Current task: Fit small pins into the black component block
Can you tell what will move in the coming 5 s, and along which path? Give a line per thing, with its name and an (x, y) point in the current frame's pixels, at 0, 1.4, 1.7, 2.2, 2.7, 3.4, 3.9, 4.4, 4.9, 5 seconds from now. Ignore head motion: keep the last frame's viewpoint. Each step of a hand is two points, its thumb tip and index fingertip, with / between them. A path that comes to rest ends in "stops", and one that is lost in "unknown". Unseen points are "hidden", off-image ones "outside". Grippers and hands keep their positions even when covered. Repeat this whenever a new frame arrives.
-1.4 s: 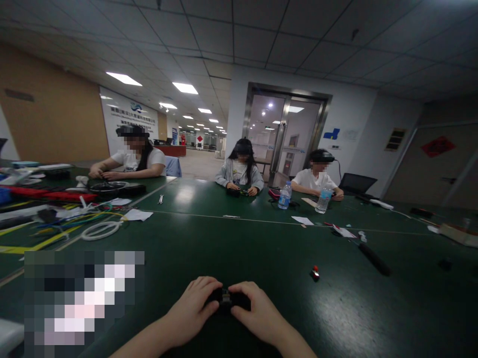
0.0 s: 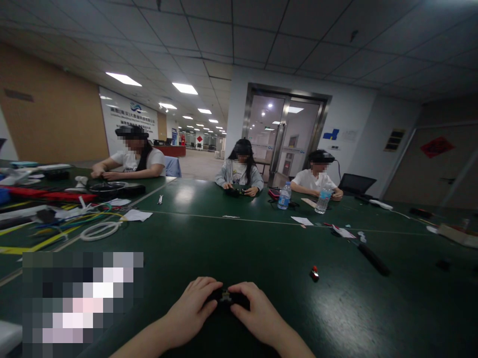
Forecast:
small metal pin piece: (226, 296) (227, 299) (227, 299) (230, 293) (244, 277) (256, 265) (266, 261) (272, 257) (276, 256) (277, 257)
right hand: (235, 308)/(228, 291) (232, 311)/(228, 297) (231, 310)/(227, 298) (233, 300)/(230, 291) (244, 281)/(242, 274) (257, 269)/(255, 261) (267, 263)/(264, 257) (276, 259)/(271, 255) (276, 259)/(274, 253) (276, 260)/(274, 253)

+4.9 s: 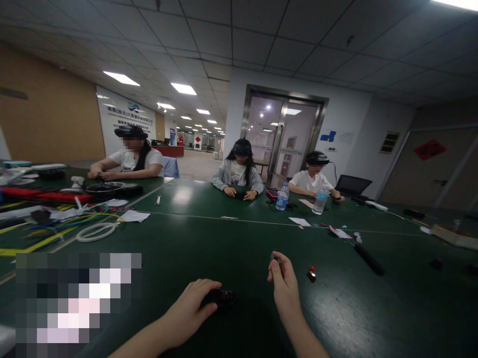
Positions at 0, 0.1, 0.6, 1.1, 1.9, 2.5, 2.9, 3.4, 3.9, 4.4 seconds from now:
small metal pin piece: (274, 257) (275, 258) (274, 261) (271, 260) (268, 257) (265, 258) (254, 265) (228, 295) (224, 302) (225, 297)
right hand: (274, 260)/(272, 253) (273, 260)/(272, 254) (273, 263)/(270, 256) (275, 261)/(269, 259) (270, 260)/(269, 255) (266, 262)/(267, 256) (255, 269)/(254, 264) (230, 302)/(227, 296) (228, 312)/(222, 304) (233, 317)/(226, 290)

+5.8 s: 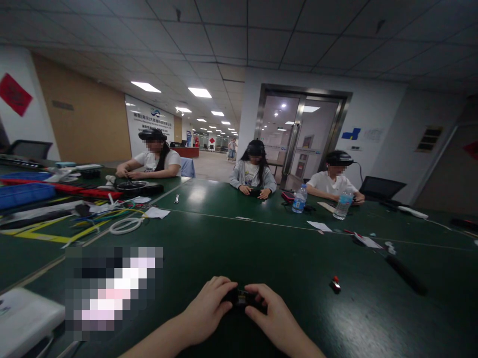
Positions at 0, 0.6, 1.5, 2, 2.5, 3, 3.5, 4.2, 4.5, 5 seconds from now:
right hand: (249, 310)/(243, 290) (250, 309)/(244, 292) (250, 308)/(244, 292) (250, 308)/(244, 293) (250, 308)/(244, 294) stops

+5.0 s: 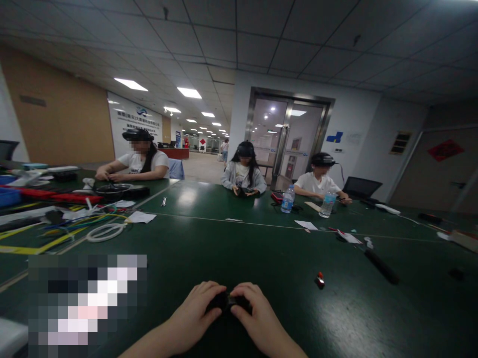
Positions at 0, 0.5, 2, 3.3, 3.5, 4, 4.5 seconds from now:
small metal pin piece: (231, 300) (241, 287) (276, 266) (275, 263) (274, 264) (271, 265) (265, 268)
right hand: (236, 310)/(230, 300) (244, 294)/(240, 285) (278, 268)/(274, 263) (277, 266)/(276, 262) (276, 266)/(275, 263) (273, 268)/(273, 262) (267, 271)/(266, 266)

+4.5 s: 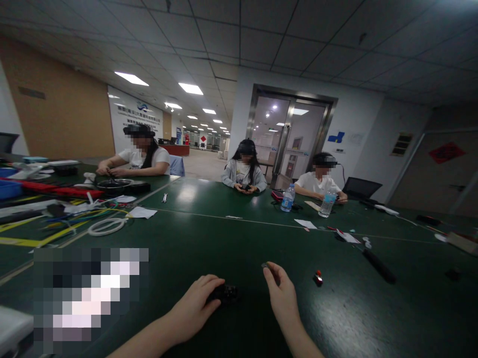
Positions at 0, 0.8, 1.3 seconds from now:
small metal pin piece: (264, 265) (230, 298) (230, 298)
right hand: (267, 268)/(266, 263) (234, 305)/(227, 295) (235, 296)/(226, 295)

